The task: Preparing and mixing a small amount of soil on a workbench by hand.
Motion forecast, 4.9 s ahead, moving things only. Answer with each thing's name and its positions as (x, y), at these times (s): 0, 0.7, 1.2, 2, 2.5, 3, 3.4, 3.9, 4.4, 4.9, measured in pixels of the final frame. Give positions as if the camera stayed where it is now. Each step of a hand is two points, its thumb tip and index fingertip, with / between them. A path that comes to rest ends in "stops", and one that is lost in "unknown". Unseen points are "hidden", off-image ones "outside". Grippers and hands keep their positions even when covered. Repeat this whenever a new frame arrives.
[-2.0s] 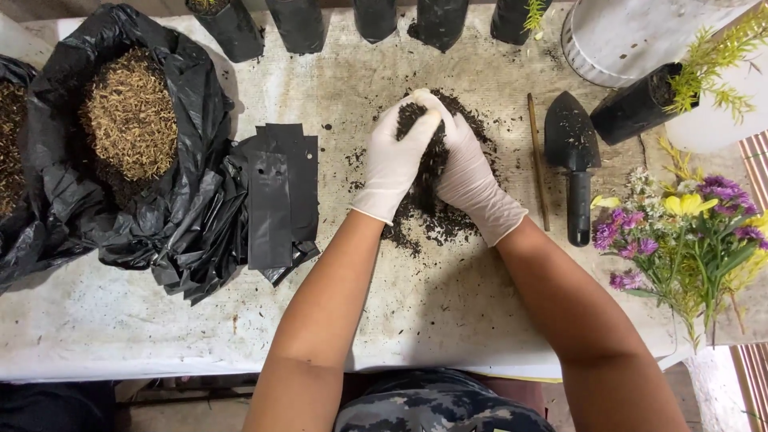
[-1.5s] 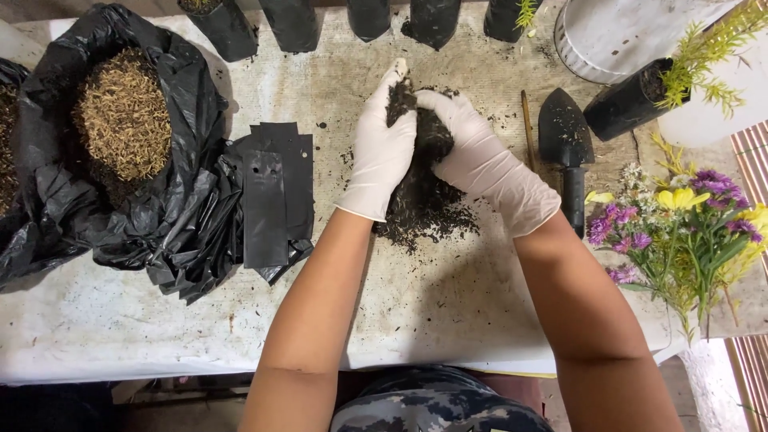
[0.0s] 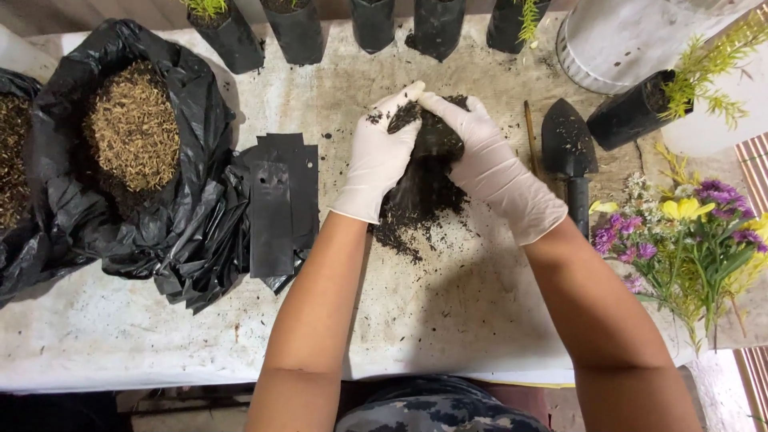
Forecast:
left hand: (425, 117)/(423, 83) (408, 150)/(383, 119) (423, 110)/(424, 91) (409, 106)/(412, 78) (453, 135)/(429, 108) (438, 126)/(430, 85) (401, 117)/(398, 86) (453, 124)/(438, 104) (420, 117)/(418, 92) (389, 168)/(385, 131)
right hand: (436, 145)/(412, 99) (434, 129)/(418, 105) (423, 110)/(422, 91) (400, 254)/(453, 145) (390, 138)/(420, 114) (422, 127)/(451, 95) (402, 246)/(445, 107) (401, 195)/(427, 103) (415, 164)/(417, 97) (405, 294)/(447, 197)

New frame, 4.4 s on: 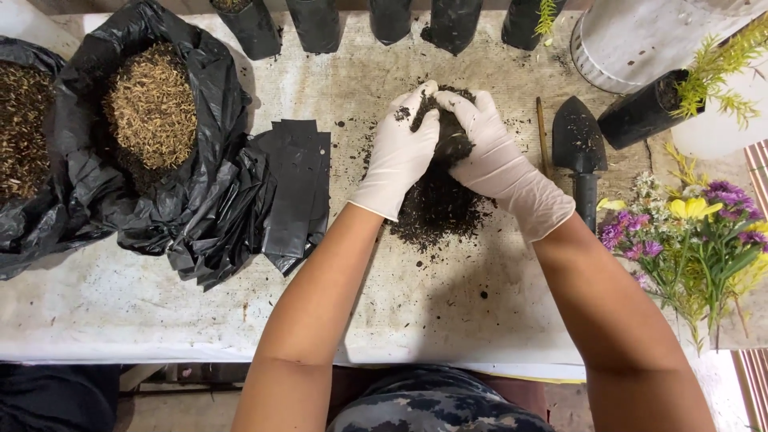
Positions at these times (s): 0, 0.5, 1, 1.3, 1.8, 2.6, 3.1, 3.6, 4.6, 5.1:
left hand: (435, 107)/(434, 83) (405, 152)/(402, 117) (407, 109)/(429, 90) (448, 104)/(446, 86) (430, 115)/(440, 83) (401, 103)/(427, 79) (434, 99)/(443, 78) (386, 144)/(394, 131) (453, 113)/(441, 89) (426, 117)/(416, 92)
right hand: (429, 153)/(434, 87) (413, 279)/(460, 185) (408, 209)/(451, 97) (414, 144)/(453, 89) (444, 164)/(433, 102) (452, 104)/(443, 80) (456, 97)/(449, 89) (412, 247)/(473, 150) (431, 143)/(434, 102) (431, 128)/(440, 80)

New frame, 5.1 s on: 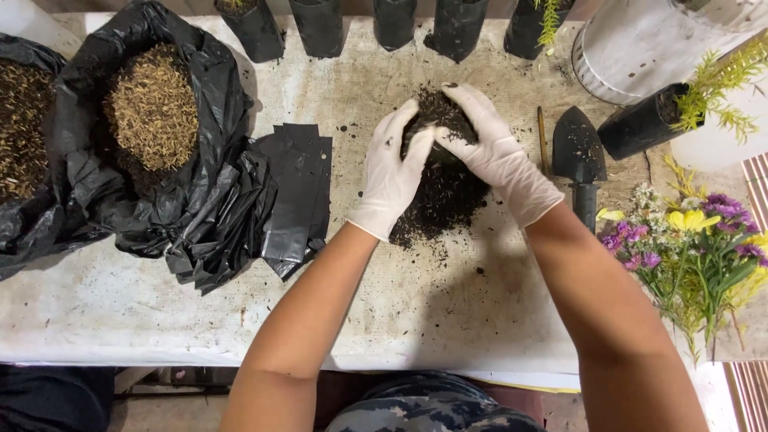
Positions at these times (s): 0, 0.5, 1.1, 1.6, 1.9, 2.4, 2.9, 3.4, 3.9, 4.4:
left hand: (428, 127)/(419, 102) (426, 107)/(433, 93) (456, 118)/(459, 90) (402, 131)/(391, 105) (431, 134)/(442, 101) (454, 113)/(444, 94) (459, 160)/(439, 113) (459, 203)/(399, 107) (411, 140)/(413, 117) (428, 158)/(413, 105)
right hand: (433, 138)/(442, 90) (448, 106)/(437, 90) (456, 117)/(451, 94) (425, 245)/(464, 126) (409, 182)/(452, 97) (439, 113)/(435, 108) (429, 143)/(433, 97) (422, 124)/(409, 99) (446, 88)/(435, 92) (406, 200)/(444, 100)

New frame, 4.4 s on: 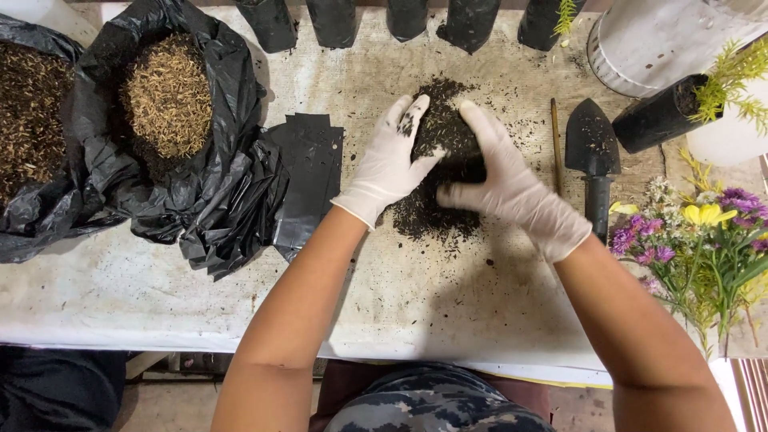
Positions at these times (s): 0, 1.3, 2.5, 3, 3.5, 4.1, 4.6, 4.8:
left hand: (440, 149)/(425, 95) (469, 122)/(451, 73) (452, 131)/(444, 68) (443, 111)/(440, 80) (467, 94)/(460, 85) (458, 99)/(463, 68) (447, 98)/(468, 97) (468, 107)/(464, 97)
right hand: (417, 191)/(457, 90) (433, 158)/(446, 88) (460, 92)/(452, 87) (430, 228)/(474, 115) (452, 97)/(461, 82) (466, 149)/(464, 78) (415, 190)/(469, 108) (428, 150)/(454, 97)

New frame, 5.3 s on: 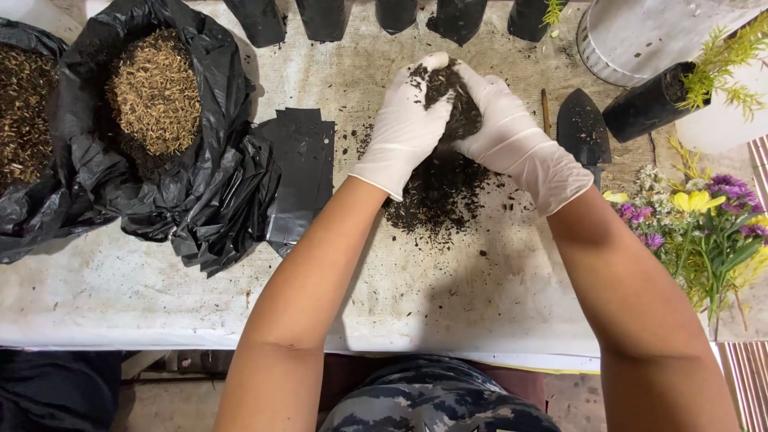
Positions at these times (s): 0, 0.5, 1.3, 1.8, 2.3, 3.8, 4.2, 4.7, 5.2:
small pile of dark soil mixed with rice husks: (446, 142) (433, 164) (443, 139) (440, 151) (431, 159) (442, 153) (444, 146) (433, 157) (439, 150)
left hand: (451, 87)/(443, 59) (393, 123)/(391, 104) (438, 69)/(408, 69) (444, 83)/(435, 80) (453, 80)/(452, 77) (405, 96)/(433, 79) (438, 76)/(448, 62) (436, 71)/(454, 67) (444, 80)/(467, 93)
right hand: (454, 142)/(455, 60) (473, 120)/(478, 99) (447, 94)/(478, 71) (421, 171)/(448, 105) (401, 189)/(446, 93) (469, 110)/(455, 85) (452, 80)/(449, 61) (424, 184)/(463, 113) (417, 168)/(468, 85)

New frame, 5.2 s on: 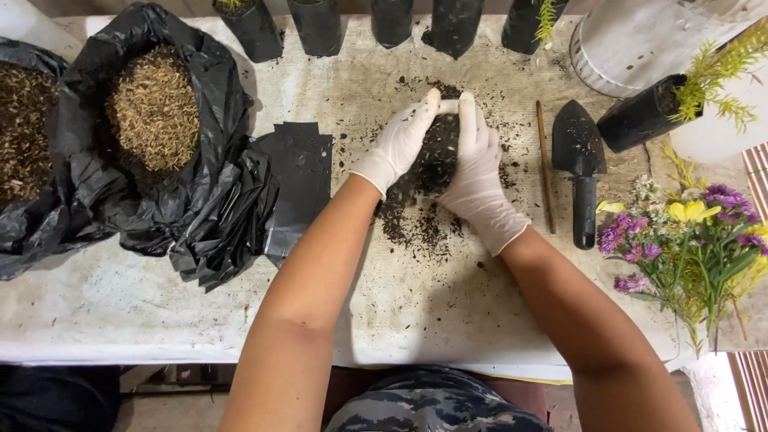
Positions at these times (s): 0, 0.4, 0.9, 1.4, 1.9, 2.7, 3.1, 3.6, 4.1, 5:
left hand: (437, 90)/(461, 102) (452, 110)/(447, 95) (427, 110)/(429, 89) (413, 106)/(431, 93) (436, 96)/(455, 65) (435, 91)/(461, 98) (446, 96)/(448, 78) (410, 109)/(420, 92) (406, 97)/(434, 85) (395, 91)/(421, 83)
right hand: (412, 176)/(461, 94) (426, 116)/(429, 102) (439, 155)/(446, 96) (451, 116)/(454, 95) (454, 112)/(452, 92) (417, 163)/(473, 85) (437, 132)/(427, 118) (440, 141)/(455, 89) (466, 109)/(456, 88) (442, 172)/(472, 109)

